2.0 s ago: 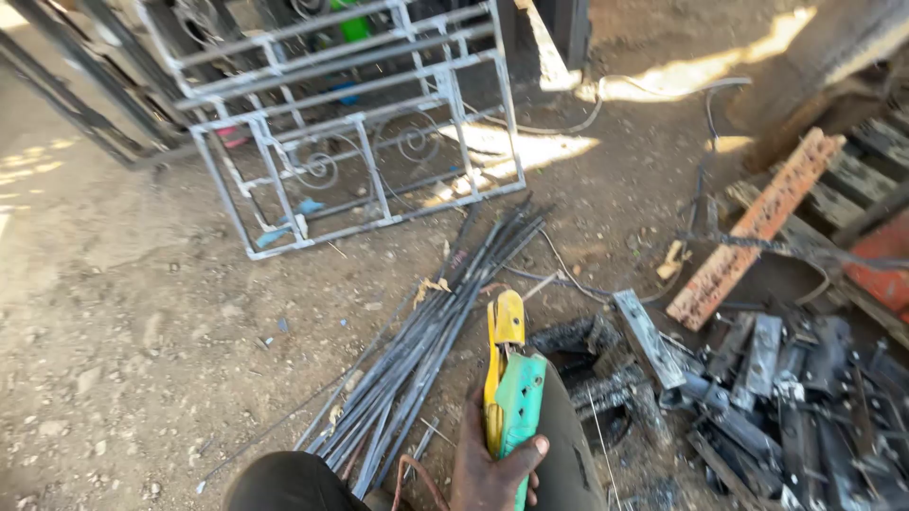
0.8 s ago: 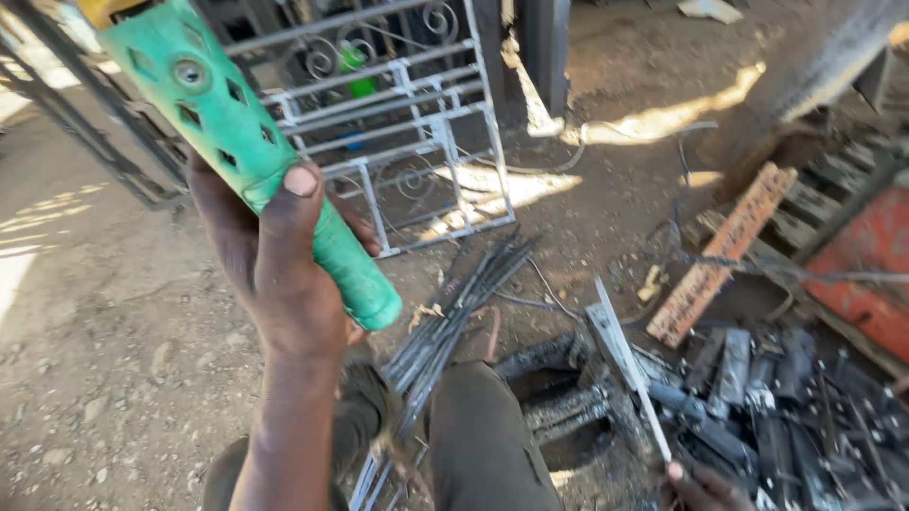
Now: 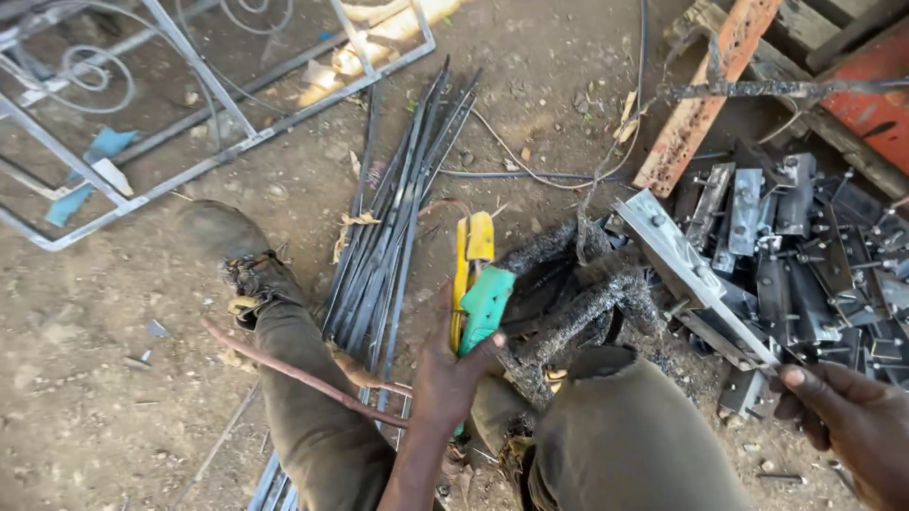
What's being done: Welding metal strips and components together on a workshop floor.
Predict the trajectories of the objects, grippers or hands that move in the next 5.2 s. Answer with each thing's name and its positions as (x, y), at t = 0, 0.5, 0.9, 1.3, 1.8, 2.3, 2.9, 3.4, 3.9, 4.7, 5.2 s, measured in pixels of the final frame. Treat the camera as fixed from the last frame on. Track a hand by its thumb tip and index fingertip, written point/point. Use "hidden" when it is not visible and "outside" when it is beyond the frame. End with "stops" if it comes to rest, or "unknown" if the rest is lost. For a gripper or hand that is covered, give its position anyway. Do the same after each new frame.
green and yellow electrode holder: (480, 295) (548, 309) (552, 315) (556, 318) (560, 321) (562, 354) (595, 360) (595, 356) (566, 337) (577, 339) (597, 356)
long flat metal strip: (710, 295) (725, 311) (750, 324) (748, 322) (744, 308) (734, 322) (726, 319) (726, 319) (733, 325) (729, 318) (728, 319)
left hand: (504, 341)/(451, 276) (568, 353)/(510, 291) (568, 351)/(519, 294) (574, 360)/(520, 301) (574, 364)/(528, 302) (592, 402)/(527, 331) (621, 418)/(555, 343) (623, 411)/(554, 340) (595, 376)/(533, 311) (599, 395)/(539, 315) (620, 409)/(558, 322)
right hand: (788, 374)/(778, 389) (823, 401)/(814, 415) (826, 415)/(825, 441) (819, 397)/(815, 404) (821, 385)/(818, 392) (798, 385)/(796, 399) (793, 385)/(795, 402) (797, 387)/(797, 403) (800, 392)/(802, 406) (802, 391)/(802, 398) (797, 391)/(798, 408)

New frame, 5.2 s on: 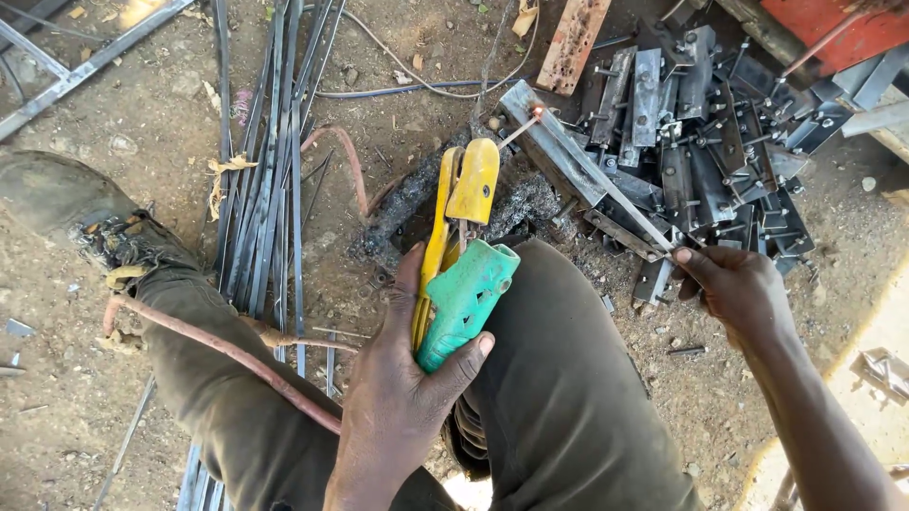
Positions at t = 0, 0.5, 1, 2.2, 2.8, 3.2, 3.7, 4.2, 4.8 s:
green and yellow electrode holder: (462, 277) (462, 275) (466, 271) (515, 302) (492, 287) (505, 296) (514, 296) (514, 293) (526, 295)
long flat metal strip: (616, 193) (618, 198) (614, 194) (618, 192) (637, 212) (619, 194) (631, 211) (630, 211) (620, 203)
left hand: (489, 339)/(414, 239) (491, 336)/(412, 238) (492, 339)/(423, 239) (525, 376)/(459, 268) (515, 352)/(449, 257) (524, 367)/(460, 263) (532, 366)/(464, 251) (533, 362)/(466, 253) (540, 368)/(463, 262)
right hand: (677, 258)/(677, 274) (677, 258)/(671, 275) (679, 259)/(677, 273) (675, 253)/(677, 272) (677, 250)/(670, 260) (673, 250)/(676, 271) (673, 252)/(668, 264) stops

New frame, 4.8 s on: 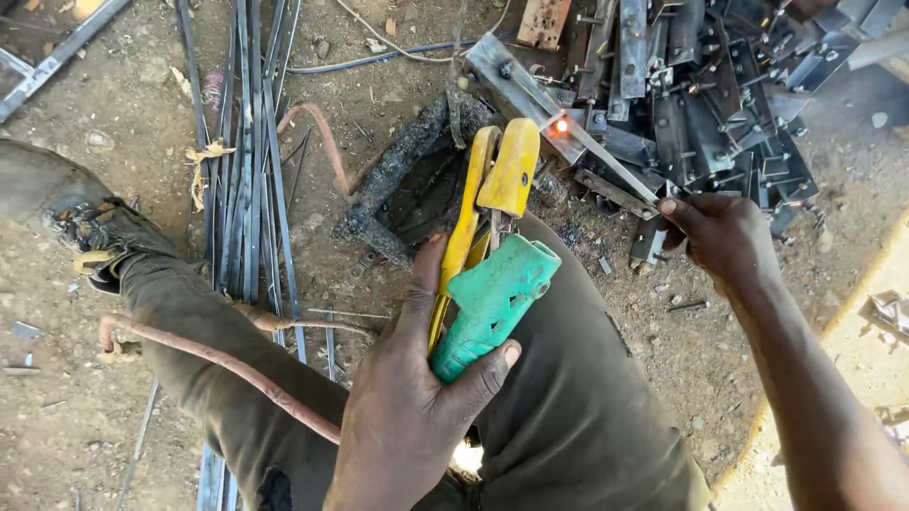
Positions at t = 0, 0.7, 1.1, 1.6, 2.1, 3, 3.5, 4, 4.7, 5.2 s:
green and yellow electrode holder: (493, 270) (549, 269) (559, 262) (540, 262) (549, 256) (549, 263) (547, 264) (547, 264) (504, 297) (511, 320)
long flat metal strip: (611, 160) (701, 262) (688, 254) (679, 251) (676, 247) (672, 253) (668, 251) (667, 254) (570, 286) hidden
left hand: (510, 346)/(426, 240) (561, 337)/(477, 222) (574, 336)/(488, 217) (570, 328)/(468, 222) (572, 327)/(484, 210) (567, 335)/(483, 218) (566, 332)/(482, 219) (565, 333)/(483, 217) (562, 358)/(449, 276) (563, 374)/(444, 316)
right hand: (662, 205)/(663, 221) (644, 200)/(637, 210) (639, 199)/(635, 208) (626, 200)/(628, 215) (629, 199)/(621, 209) (619, 201)/(621, 219) (629, 205)/(618, 204) (620, 202)/(616, 207) (582, 297)/(583, 306) (544, 237)/(549, 225)

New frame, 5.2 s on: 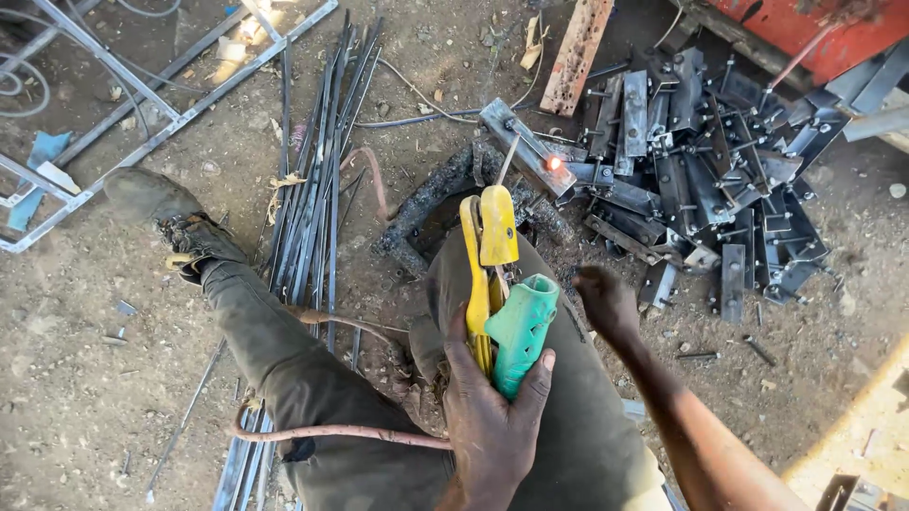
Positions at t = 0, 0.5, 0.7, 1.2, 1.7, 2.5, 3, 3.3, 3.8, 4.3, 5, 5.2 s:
green and yellow electrode holder: (511, 309) (510, 304) (512, 304) (506, 300) (511, 301) (513, 294) (514, 294) (509, 296) (508, 293) (505, 289) (507, 292) (501, 297)
left hand: (550, 356)/(461, 303) (548, 354)/(459, 301) (546, 354)/(458, 300) (534, 351)/(455, 304) (539, 353)/(458, 302) (542, 350)/(463, 297) (547, 345)/(471, 294) (548, 345)/(469, 293) (547, 338)/(470, 290) (545, 332)/(469, 290) (545, 338)/(471, 292) (545, 339)/(469, 292)
right hand: (575, 278)/(582, 270) (551, 203)/(554, 204) (553, 198)/(554, 206) (556, 196)/(558, 194) (561, 176)/(553, 189) (570, 192)/(554, 206) (637, 326)/(655, 311) (647, 376)/(659, 355) (617, 356)/(633, 329) (612, 370)/(619, 352) (597, 368)/(593, 365) (592, 368)/(586, 370)

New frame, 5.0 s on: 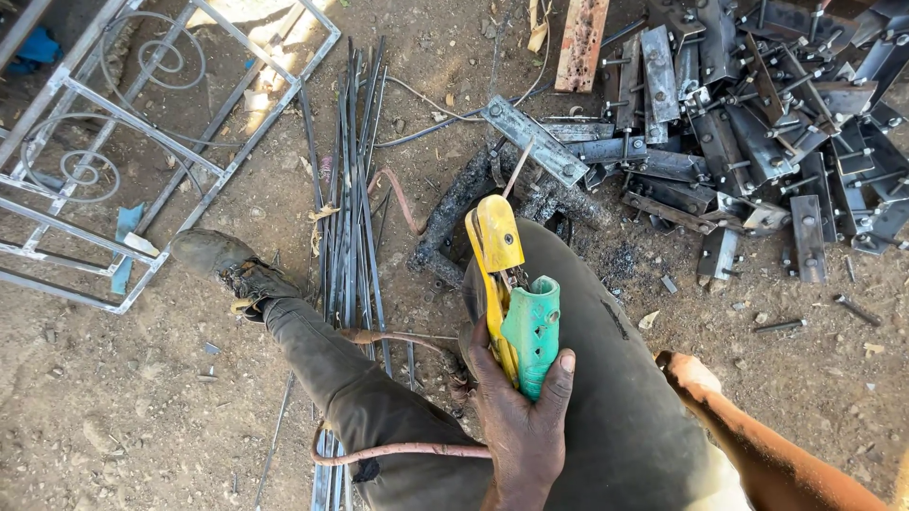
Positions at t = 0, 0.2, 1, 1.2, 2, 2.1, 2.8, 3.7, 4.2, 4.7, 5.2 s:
green and yellow electrode holder: (524, 309) (519, 315) (517, 311) (515, 309) (504, 308) (504, 306) (506, 298) (493, 311) (417, 276) (458, 226) (467, 233)
long flat metal strip: hidden hidden hidden hidden hidden hidden hidden (716, 348) (742, 265) (728, 264) (698, 231)
left hand: (568, 354)/(489, 313) (568, 355)/(489, 313) (564, 352)/(487, 312) (560, 351)/(485, 311) (547, 349)/(482, 310) (545, 347)/(481, 309) (547, 338)/(488, 302) (532, 344)/(487, 309) (442, 293)/(392, 268) (485, 244)/(427, 224) (491, 246)/(437, 227)
right hand: (662, 361)/(658, 359) (656, 362)/(650, 365) (658, 364)/(650, 362) (657, 364)/(651, 362) (667, 357)/(668, 359) (664, 357)/(666, 357) (677, 358)/(676, 358) (716, 367)/(728, 389) (758, 293)/(749, 317) (751, 294)/(744, 322) (735, 270)/(727, 285)

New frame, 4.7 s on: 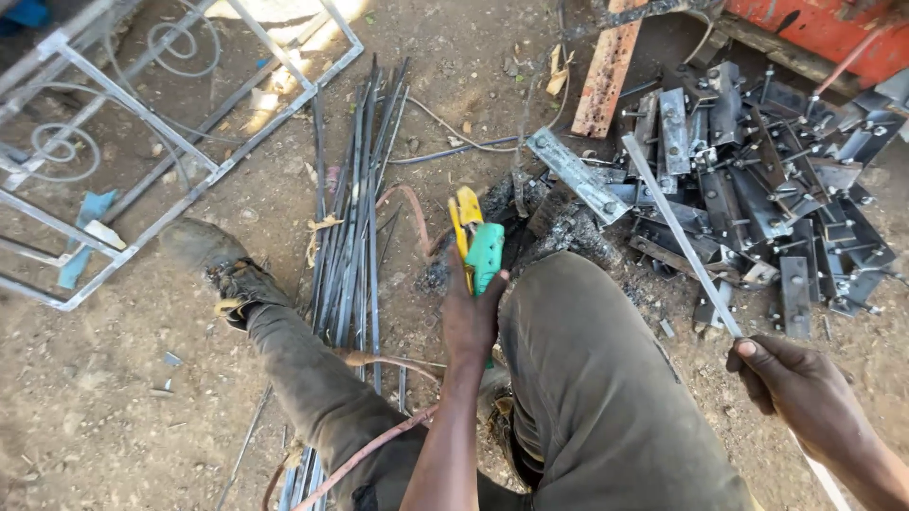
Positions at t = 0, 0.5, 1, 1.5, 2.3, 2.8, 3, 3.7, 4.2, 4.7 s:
green and yellow electrode holder: (479, 251) (486, 260) (484, 258) (485, 250) (511, 269) (525, 265) (526, 261) (522, 251) (494, 245) (509, 243)
long flat metal strip: (726, 315) (697, 282) (681, 267) (673, 259) (669, 245) stops
left hand: (505, 272)/(444, 245) (513, 276)/(454, 250) (512, 275)/(451, 250) (511, 270)/(456, 231) (549, 297)/(470, 241) (561, 297)/(483, 238) (560, 290)/(487, 241) (554, 276)/(484, 229) (525, 261)/(462, 219) (537, 285)/(472, 210)
right hand: (746, 345)/(738, 371) (731, 322)/(720, 334) (715, 307)/(707, 319) (708, 297)/(694, 304) (708, 284)/(700, 300) (708, 280)/(700, 297) (707, 279)/(701, 298) (710, 282)/(703, 301) (708, 281)/(706, 306) (716, 281)/(710, 303)

